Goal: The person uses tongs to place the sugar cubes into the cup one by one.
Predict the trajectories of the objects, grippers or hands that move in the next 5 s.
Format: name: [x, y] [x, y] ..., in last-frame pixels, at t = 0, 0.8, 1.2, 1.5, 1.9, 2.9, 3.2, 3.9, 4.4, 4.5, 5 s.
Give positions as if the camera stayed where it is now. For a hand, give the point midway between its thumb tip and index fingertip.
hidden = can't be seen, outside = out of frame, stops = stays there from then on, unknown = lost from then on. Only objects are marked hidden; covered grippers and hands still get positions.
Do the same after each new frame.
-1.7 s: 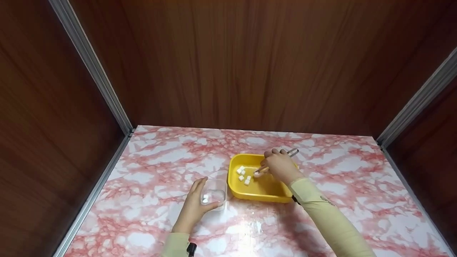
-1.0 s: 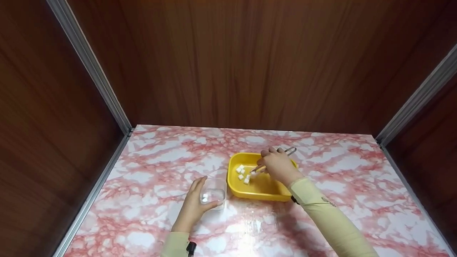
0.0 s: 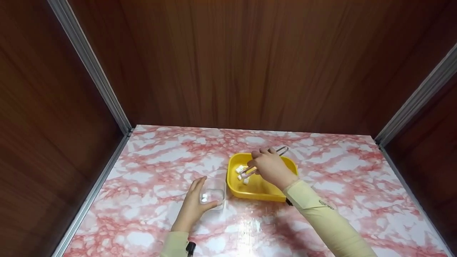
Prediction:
metal tongs: [253, 169] [237, 175] [229, 179] [225, 182] [220, 186] [220, 186] [223, 183] [231, 177] [240, 171] [241, 170] [249, 164]
white sugar cube: [243, 175] [228, 181] [221, 186] [216, 190] [213, 194] [209, 197] stops
right hand: [255, 168] [239, 172] [232, 177] [228, 179] [226, 184] [226, 186] [228, 181] [235, 174] [242, 168] [243, 167] [251, 162]

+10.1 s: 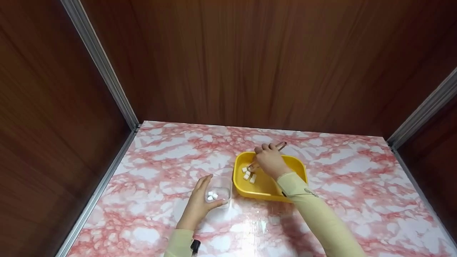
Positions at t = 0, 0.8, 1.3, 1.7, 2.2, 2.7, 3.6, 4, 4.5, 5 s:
metal tongs: [257, 163] [262, 164] [266, 165] [269, 166] [270, 166] [269, 165] [257, 169] [247, 173] [233, 181] [228, 184]
white sugar cube: [249, 168] [255, 169] [257, 170] [260, 171] [260, 171] [259, 169] [246, 175] [237, 180] [225, 187] [220, 190]
right hand: [262, 158] [268, 159] [270, 162] [272, 165] [271, 166] [271, 164] [259, 168] [250, 171] [237, 178] [233, 180]

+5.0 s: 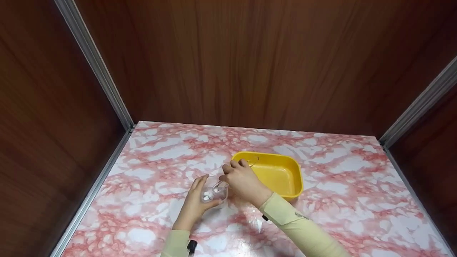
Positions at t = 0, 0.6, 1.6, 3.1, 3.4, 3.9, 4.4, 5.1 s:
metal tongs: [224, 184] [223, 183] [230, 178] [255, 169] stops
right hand: [228, 180] [226, 181] [235, 175] [258, 167] stops

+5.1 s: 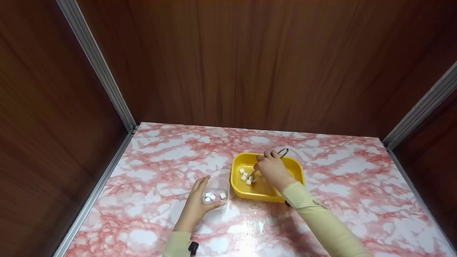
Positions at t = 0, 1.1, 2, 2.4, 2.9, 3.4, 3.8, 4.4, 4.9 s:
metal tongs: [258, 172] [261, 174] [264, 169] [262, 168] [257, 169] [251, 170] [242, 176] [231, 183] [227, 185]
white sugar cube: [251, 178] [254, 179] [255, 174] [252, 173] [247, 174] [241, 176] [233, 182] [223, 187] [219, 192]
right hand: [259, 171] [261, 172] [268, 166] [265, 166] [261, 166] [255, 168] [246, 171] [236, 176] [231, 182]

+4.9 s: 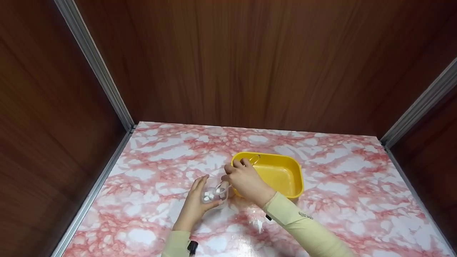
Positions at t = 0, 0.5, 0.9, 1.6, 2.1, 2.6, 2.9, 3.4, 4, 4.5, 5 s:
metal tongs: [226, 184] [226, 185] [227, 183] [233, 179] [240, 175] [247, 172] [248, 171] [252, 172] [253, 175] stops
right hand: [230, 180] [230, 184] [232, 178] [237, 175] [245, 169] [250, 170] [252, 170] [256, 170] [254, 174] [251, 176] [255, 176]

